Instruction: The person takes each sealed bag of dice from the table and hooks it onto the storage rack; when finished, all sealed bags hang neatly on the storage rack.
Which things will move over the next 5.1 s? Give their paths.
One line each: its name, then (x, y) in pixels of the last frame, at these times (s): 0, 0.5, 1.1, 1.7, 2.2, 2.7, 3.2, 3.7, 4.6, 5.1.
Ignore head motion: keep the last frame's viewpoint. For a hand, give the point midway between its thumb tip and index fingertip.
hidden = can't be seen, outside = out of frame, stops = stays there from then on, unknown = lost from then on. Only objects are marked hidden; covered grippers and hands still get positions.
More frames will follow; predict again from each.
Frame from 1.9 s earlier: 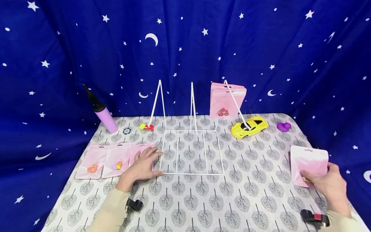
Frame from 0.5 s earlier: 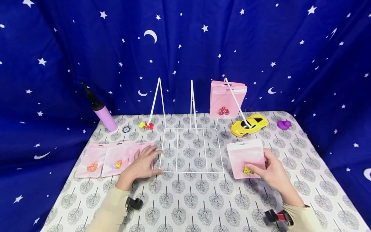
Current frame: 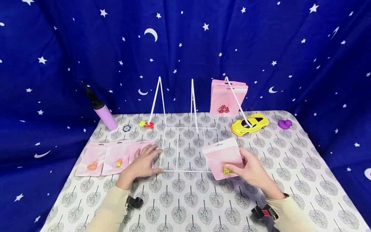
pink bag of yellow dice: (224, 159) (210, 157) (200, 152) (198, 141) (196, 131) (195, 122) (195, 114) (194, 108) (194, 104) (193, 102)
right hand: (234, 160) (220, 159) (211, 151) (208, 142) (205, 132) (204, 123) (204, 115) (202, 110) (202, 107) (204, 114)

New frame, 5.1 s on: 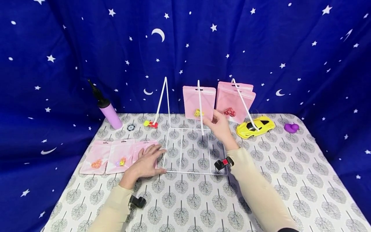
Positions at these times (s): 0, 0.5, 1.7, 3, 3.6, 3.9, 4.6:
right hand: (209, 116) (214, 127) (235, 156) (232, 163) stops

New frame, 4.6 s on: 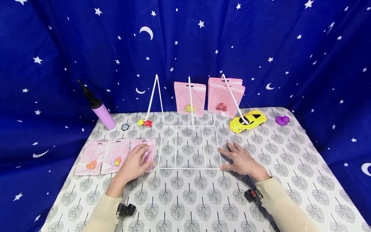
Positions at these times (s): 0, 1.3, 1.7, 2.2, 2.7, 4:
left hand: (157, 154) (138, 156) (138, 156) (140, 157) (141, 157) (148, 160)

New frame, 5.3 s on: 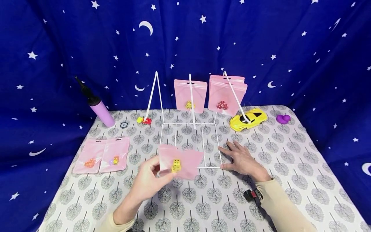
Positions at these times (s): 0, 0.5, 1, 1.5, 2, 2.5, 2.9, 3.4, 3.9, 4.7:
pink bag of yellow dice: (181, 162) (187, 158) (192, 154) (195, 149) (194, 147) (193, 139) (193, 131) (192, 122) (191, 115) (191, 110)
left hand: (181, 168) (189, 165) (193, 161) (196, 156) (196, 155) (196, 147) (196, 138) (195, 128) (195, 121) (195, 115)

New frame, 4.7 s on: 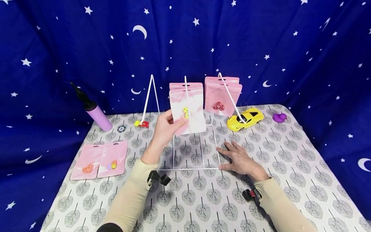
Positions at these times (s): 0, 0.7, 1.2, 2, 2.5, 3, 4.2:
left hand: (191, 116) (191, 116) (191, 115) (184, 130) (174, 135) (158, 142) (130, 153)

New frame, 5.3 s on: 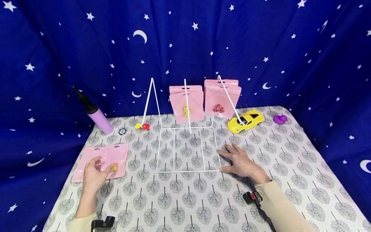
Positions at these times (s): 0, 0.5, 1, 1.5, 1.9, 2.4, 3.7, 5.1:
pink bag of multicolored dice: (114, 161) (114, 161) (114, 161) (115, 160) (115, 159) (114, 158) (115, 154) (129, 156)
left hand: (111, 162) (112, 165) (114, 165) (116, 164) (114, 164) (114, 165) (121, 162) (135, 162)

